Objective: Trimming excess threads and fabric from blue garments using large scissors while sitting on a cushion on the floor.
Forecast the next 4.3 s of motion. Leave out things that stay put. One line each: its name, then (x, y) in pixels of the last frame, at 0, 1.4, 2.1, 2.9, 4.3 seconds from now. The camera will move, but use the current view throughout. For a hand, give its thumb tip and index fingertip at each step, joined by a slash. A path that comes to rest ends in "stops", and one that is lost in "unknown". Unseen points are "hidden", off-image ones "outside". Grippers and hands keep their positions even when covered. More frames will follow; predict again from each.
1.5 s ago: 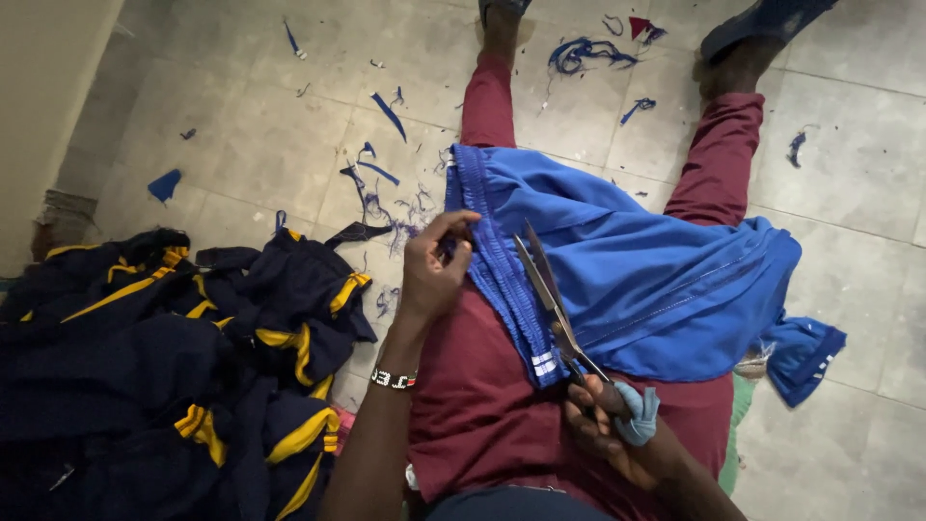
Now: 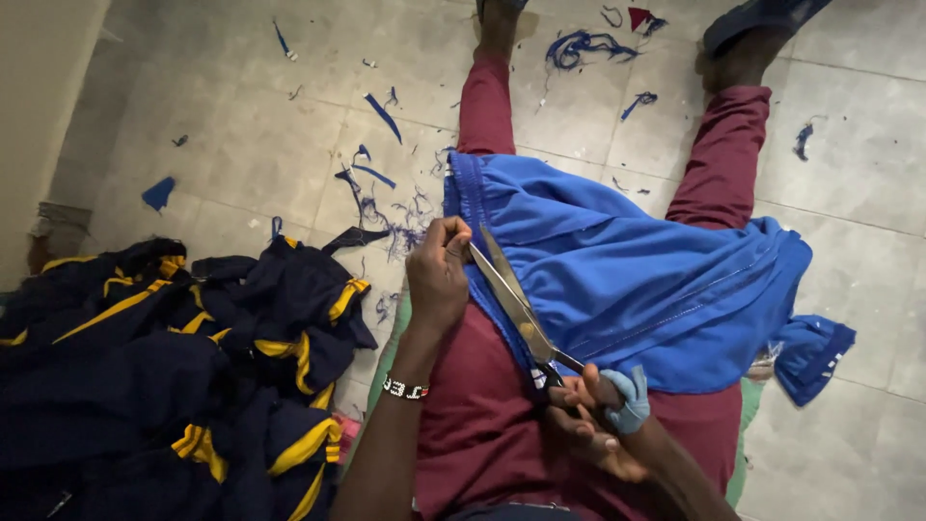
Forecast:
large metal scissors: (538, 342) (728, 326) (693, 318) (837, 156) outside
blue track pants: (629, 287) (614, 292) (619, 288) (673, 376) (706, 380)
left hand: (465, 231)/(467, 235) (444, 239)/(443, 227) (503, 245)/(485, 185) outside (489, 336)/(446, 244)
right hand: (590, 370)/(575, 404) (676, 389)/(699, 412) (657, 370)/(674, 394) (748, 235)/(768, 233) (692, 465)/(683, 402)

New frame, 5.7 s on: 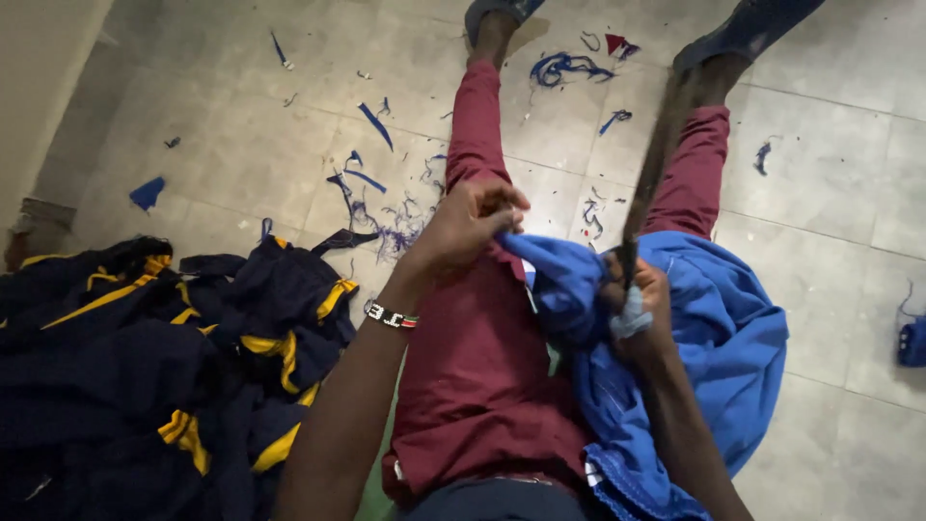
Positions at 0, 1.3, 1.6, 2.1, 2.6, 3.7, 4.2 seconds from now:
large metal scissors: (639, 210) (677, 201) (597, 220) (526, 319) (537, 339) (523, 352) (511, 343)
blue track pants: (687, 347) (716, 342) (683, 334) (644, 318) (642, 317) stops
left hand: (523, 211)/(527, 200) (520, 190)/(509, 182) (482, 271)/(449, 204) (450, 248)/(444, 209) (481, 274)/(489, 252) (452, 252)/(456, 251) (453, 260)/(458, 262)
right hand: (582, 292)/(603, 296) (601, 257)/(626, 248) (558, 286)/(580, 280) (559, 378)/(558, 390) (568, 376)/(563, 405) (569, 405)/(571, 426) (548, 400)/(553, 422)

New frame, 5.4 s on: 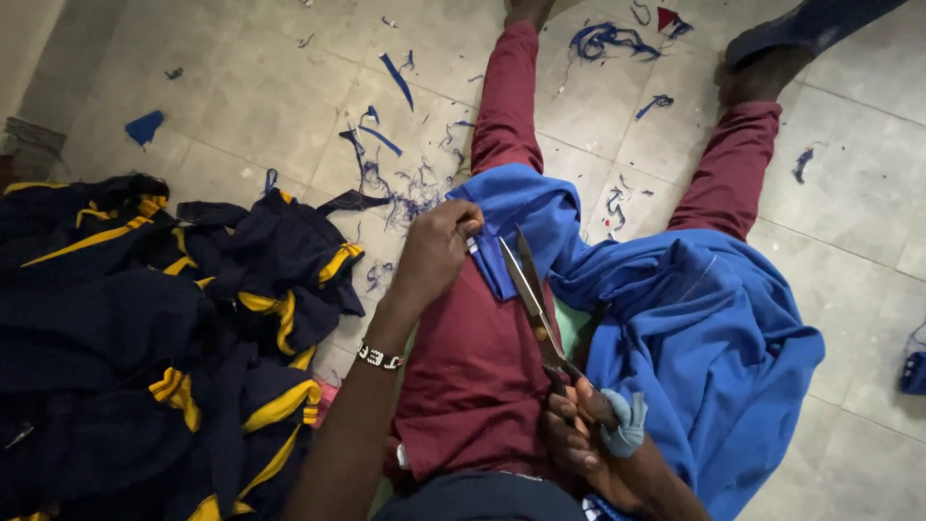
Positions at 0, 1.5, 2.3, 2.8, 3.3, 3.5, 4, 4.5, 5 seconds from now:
large metal scissors: (546, 340) (545, 338) (545, 336) (544, 337) (519, 331) (522, 330) (528, 331) (521, 336) (519, 335)
left hand: (474, 227)/(482, 224) (479, 252)/(502, 229) (485, 229)/(496, 228) (470, 226)/(477, 229) (467, 230)/(474, 238) (455, 228)/(463, 229) (470, 226)/(474, 226) (458, 229)/(463, 231) (465, 232)/(470, 239)
right hand: (579, 382)/(571, 415) (579, 380)/(572, 411) (578, 380)/(572, 413) (581, 393)/(574, 420) (541, 387)/(558, 415) (548, 392)/(556, 411) (564, 389)/(563, 411) (555, 404)/(563, 424) (537, 405)/(550, 416)

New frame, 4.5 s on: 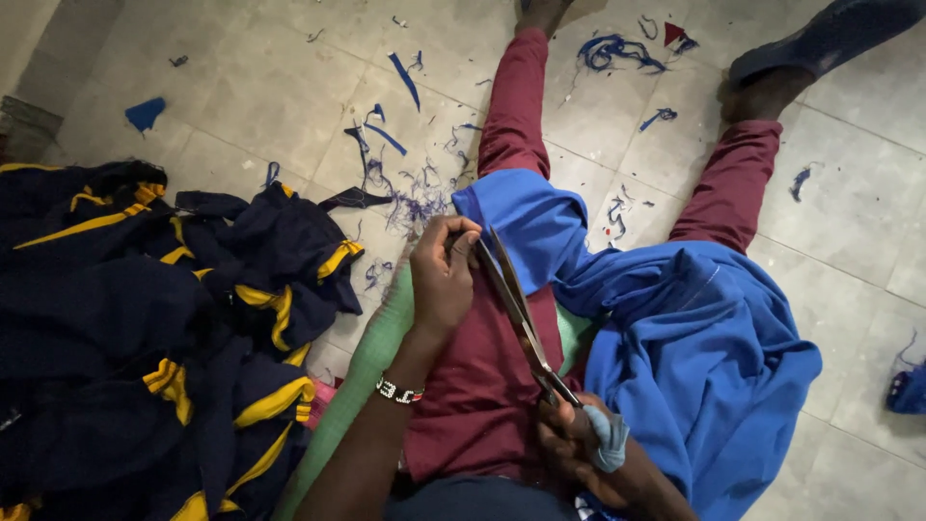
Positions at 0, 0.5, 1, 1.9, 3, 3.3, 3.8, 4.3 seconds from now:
large metal scissors: (530, 340) (526, 339) (543, 340) (544, 342) (535, 347) (539, 269) (588, 187) (627, 159)
blue track pants: (684, 342) (684, 344) (686, 342) (686, 345) (689, 359) (689, 359) (707, 362) (725, 363)
left hand: (471, 230)/(476, 233) (478, 233)/(482, 240) (438, 230)/(440, 230) (482, 241)/(487, 233) (455, 253)/(456, 260) (435, 247)/(437, 221) (505, 227)/(514, 189) (560, 243)/(565, 234)
right hand: (562, 409)/(568, 429) (543, 409)/(554, 421) (580, 407)/(572, 422) (567, 398)/(565, 420) (530, 418)/(553, 425) (519, 357)/(561, 337) (550, 241)/(563, 239) (568, 237)/(574, 232)

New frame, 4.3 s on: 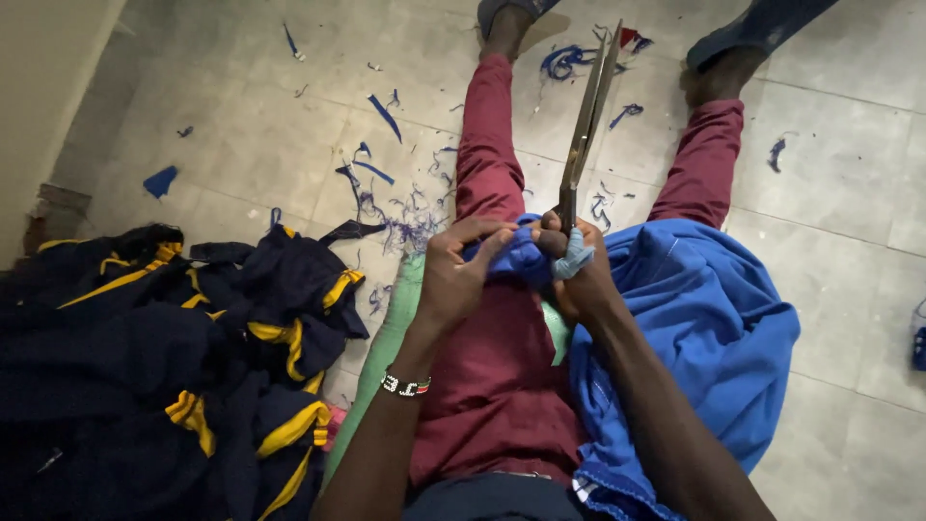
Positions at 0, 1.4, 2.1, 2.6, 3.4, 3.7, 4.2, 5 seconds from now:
large metal scissors: (577, 156) (569, 172) (569, 163) (555, 179) (559, 336) (554, 342) (564, 329) (587, 272)
blue track pants: (683, 326) (681, 332) (680, 330) (691, 327) (658, 308) (656, 308) (658, 314) (680, 306)
left hand: (514, 236)/(517, 228) (480, 246)/(484, 255) (511, 255)/(522, 231) (502, 262)/(498, 252) (459, 257)/(462, 265) (456, 257)/(461, 267) (423, 246)/(433, 254) (452, 254)/(456, 259)
right hand: (537, 235)/(542, 229) (535, 230)/(538, 233) (528, 237)/(538, 237) (521, 245)/(536, 239) (601, 414)/(619, 423) (602, 404)/(616, 422) (587, 413)/(613, 410) (564, 354)/(597, 353)

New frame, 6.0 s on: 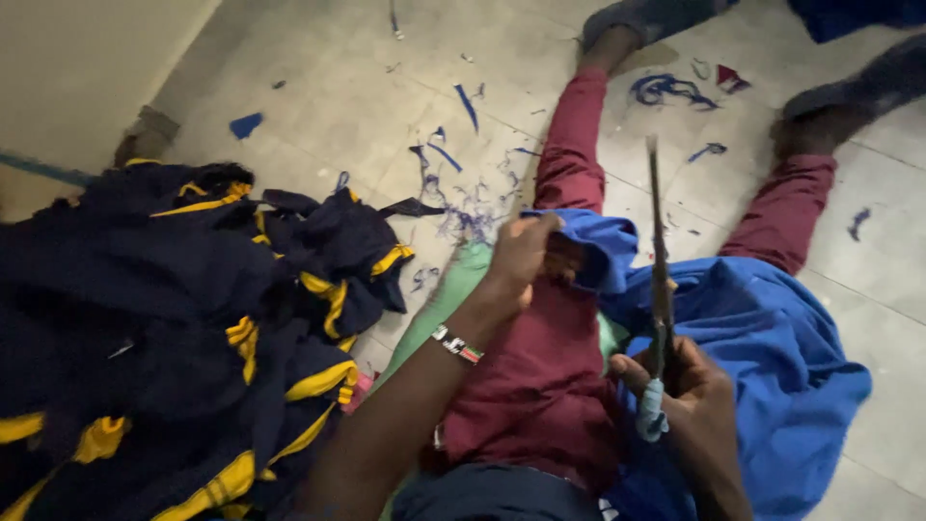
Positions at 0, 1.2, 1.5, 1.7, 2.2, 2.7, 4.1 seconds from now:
large metal scissors: (661, 297) (623, 315) (622, 311) (629, 307) (827, 292) (776, 354) (790, 250)
blue track pants: (738, 347) (743, 348) (739, 345) (739, 343) (707, 356) (750, 362) (635, 225)
left hand: (562, 223)/(562, 233) (563, 220)/(572, 204) (569, 219)/(571, 208) (568, 217)/(570, 201) (481, 169)/(472, 176) (690, 268)/(698, 249) (499, 123)/(501, 121)
right hand: (615, 363)/(639, 370) (589, 391)/(643, 397) (596, 387)/(637, 389) (594, 383)/(640, 391) (750, 353)/(794, 363) (717, 392)/(741, 402) (720, 307)/(745, 302)

